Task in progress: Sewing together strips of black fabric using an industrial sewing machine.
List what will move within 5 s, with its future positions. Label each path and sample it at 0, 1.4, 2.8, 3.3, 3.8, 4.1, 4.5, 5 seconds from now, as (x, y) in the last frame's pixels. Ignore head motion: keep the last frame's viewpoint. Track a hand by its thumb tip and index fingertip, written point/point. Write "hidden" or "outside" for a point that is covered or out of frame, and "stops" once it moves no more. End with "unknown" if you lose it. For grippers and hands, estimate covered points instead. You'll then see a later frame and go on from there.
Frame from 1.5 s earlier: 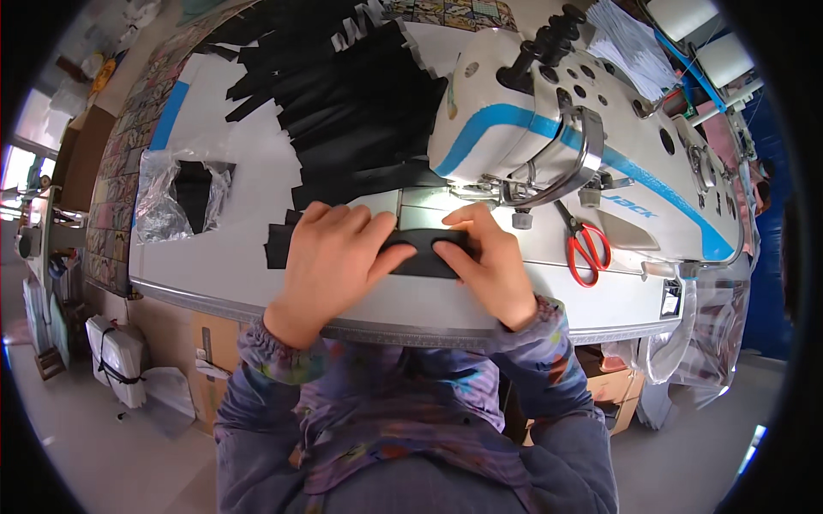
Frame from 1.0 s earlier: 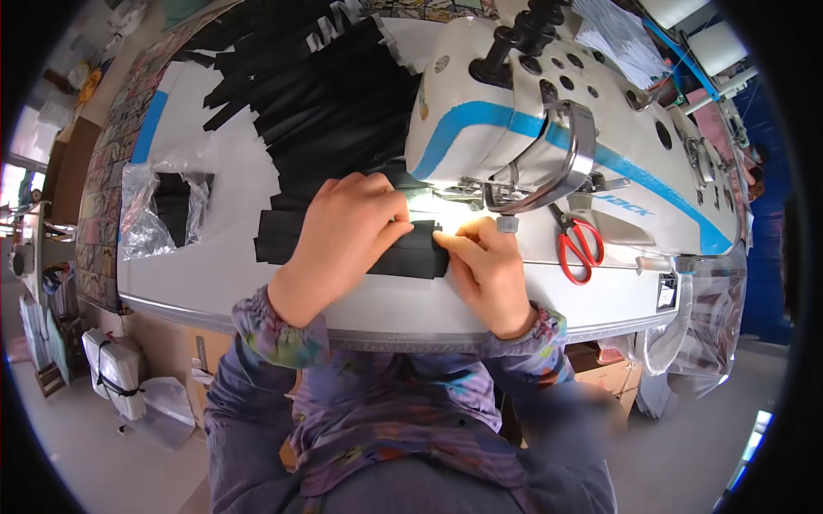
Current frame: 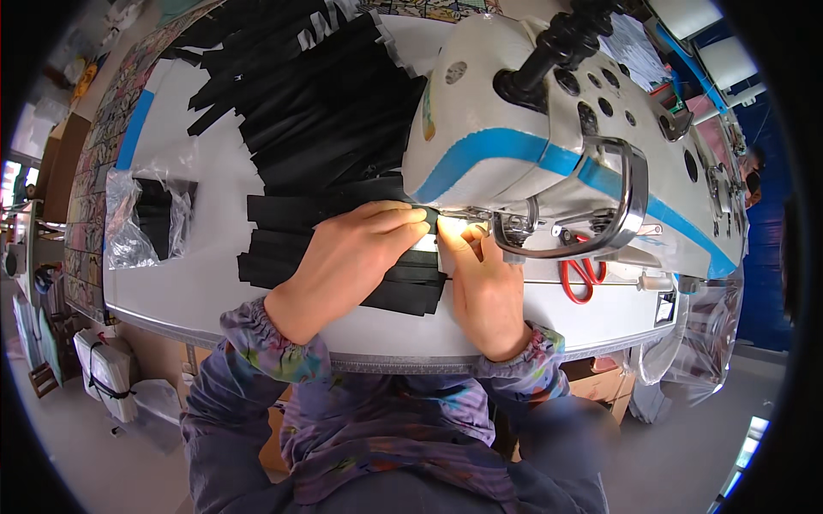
left hand: (391, 243)/(422, 224) (392, 225)/(413, 210) (396, 234)/(413, 216) (391, 228)/(405, 212) (408, 250)/(425, 230) (403, 250)/(426, 228) (396, 242)/(416, 232) (399, 240)/(421, 226)
right hand: (468, 269)/(442, 222) (469, 271)/(441, 236) (467, 272)/(440, 231) (464, 275)/(437, 240) (467, 272)/(443, 228) (466, 272)/(444, 229) (464, 273)/(439, 236) (461, 271)/(436, 238)

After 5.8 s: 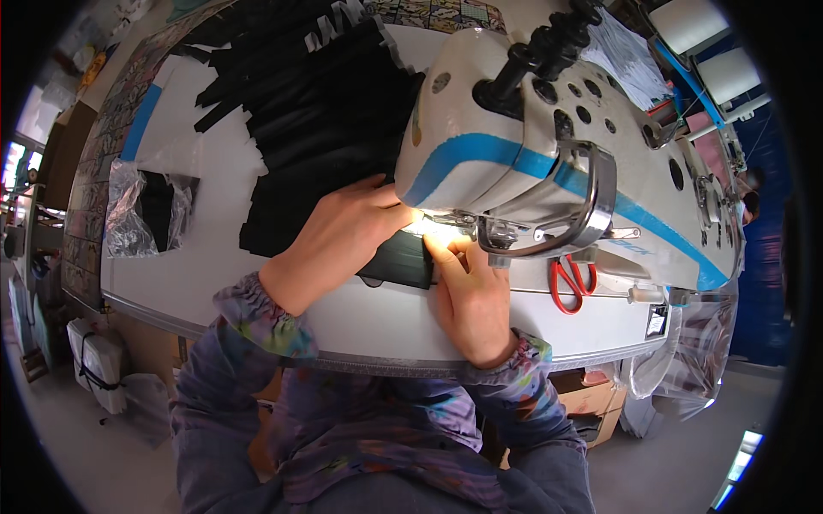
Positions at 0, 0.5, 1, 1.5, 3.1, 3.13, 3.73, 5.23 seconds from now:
stack of black fabric strips: (339, 252) (339, 263) (332, 278) (332, 278) (332, 278) (332, 278) hidden hidden
left hand: (388, 225)/(401, 216) (388, 246)/(383, 235) (401, 228)/(392, 218) (395, 239)/(406, 223) (390, 229)/(401, 216) (390, 227)/(400, 214) (386, 249)/(396, 230) (389, 252)/(409, 234)
right hand: (451, 277)/(429, 239) (453, 275)/(437, 261) (451, 276)/(428, 247) (451, 273)/(428, 240) (456, 276)/(432, 241) (457, 275)/(432, 241) (456, 276)/(430, 242) (455, 272)/(431, 233)

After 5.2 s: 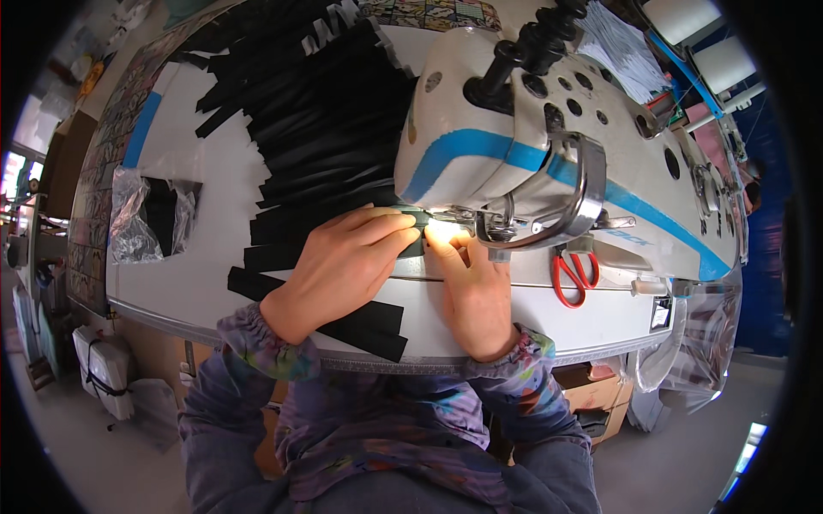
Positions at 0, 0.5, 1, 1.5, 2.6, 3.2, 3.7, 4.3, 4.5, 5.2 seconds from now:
black fabric strip: (331, 254) (331, 254) (331, 254) (331, 254) (336, 222) (337, 214) (319, 198) hidden hidden hidden
black fabric strip: (321, 303) (321, 303) (321, 303) (321, 303) (321, 303) (321, 303) (321, 303) (332, 234) (333, 230) (337, 221)
left hand: (391, 252)/(410, 233) (390, 248)/(413, 233) (382, 244)/(413, 228) (383, 235)/(408, 219) (393, 244)/(411, 233) (390, 233)/(407, 222) (383, 199)/(393, 192) (375, 245)/(397, 233) (381, 244)/(406, 231) (394, 237)/(411, 223)
right hand: (457, 270)/(432, 231) (460, 268)/(436, 228) (459, 266)/(439, 227) (459, 270)/(437, 230) (458, 271)/(436, 232) (461, 272)/(436, 232) (438, 302)/(409, 279) (443, 278)/(427, 241) (450, 274)/(434, 234) (457, 274)/(436, 235)

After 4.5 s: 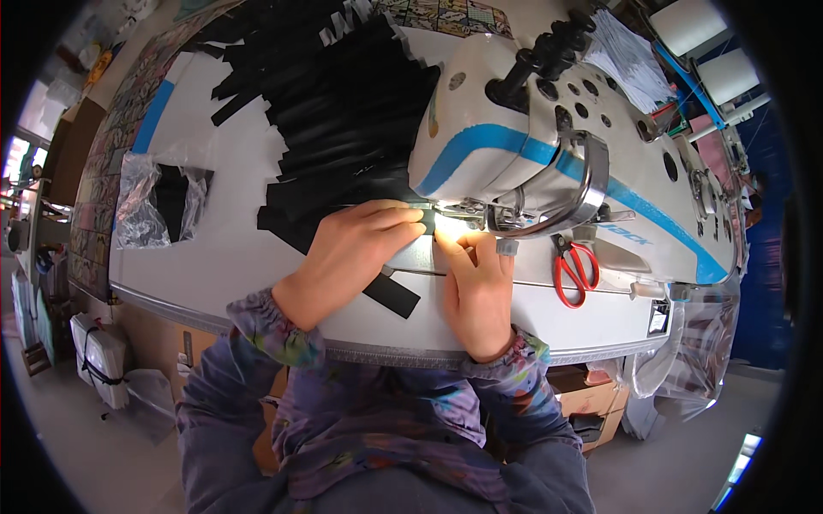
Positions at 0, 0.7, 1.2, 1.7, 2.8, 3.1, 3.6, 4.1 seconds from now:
black fabric strip: (345, 221) (349, 212) (345, 188) hidden hidden hidden hidden hidden
black fabric strip: (337, 261) (337, 261) (337, 261) (348, 221) (349, 219) (350, 216) (350, 202) (356, 196)
left hand: (389, 239)/(414, 227) (402, 232)/(420, 219) (401, 215)/(415, 203) (396, 242)/(414, 231) (395, 239)/(420, 219) (399, 238)/(420, 219) (399, 223)/(413, 208) (235, 195)/(240, 176)
right hand: (455, 270)/(441, 231) (462, 271)/(443, 232) (459, 274)/(443, 239) (449, 272)/(433, 231) (453, 274)/(440, 230) (453, 273)/(441, 231) (455, 270)/(442, 230) (473, 265)/(454, 231)

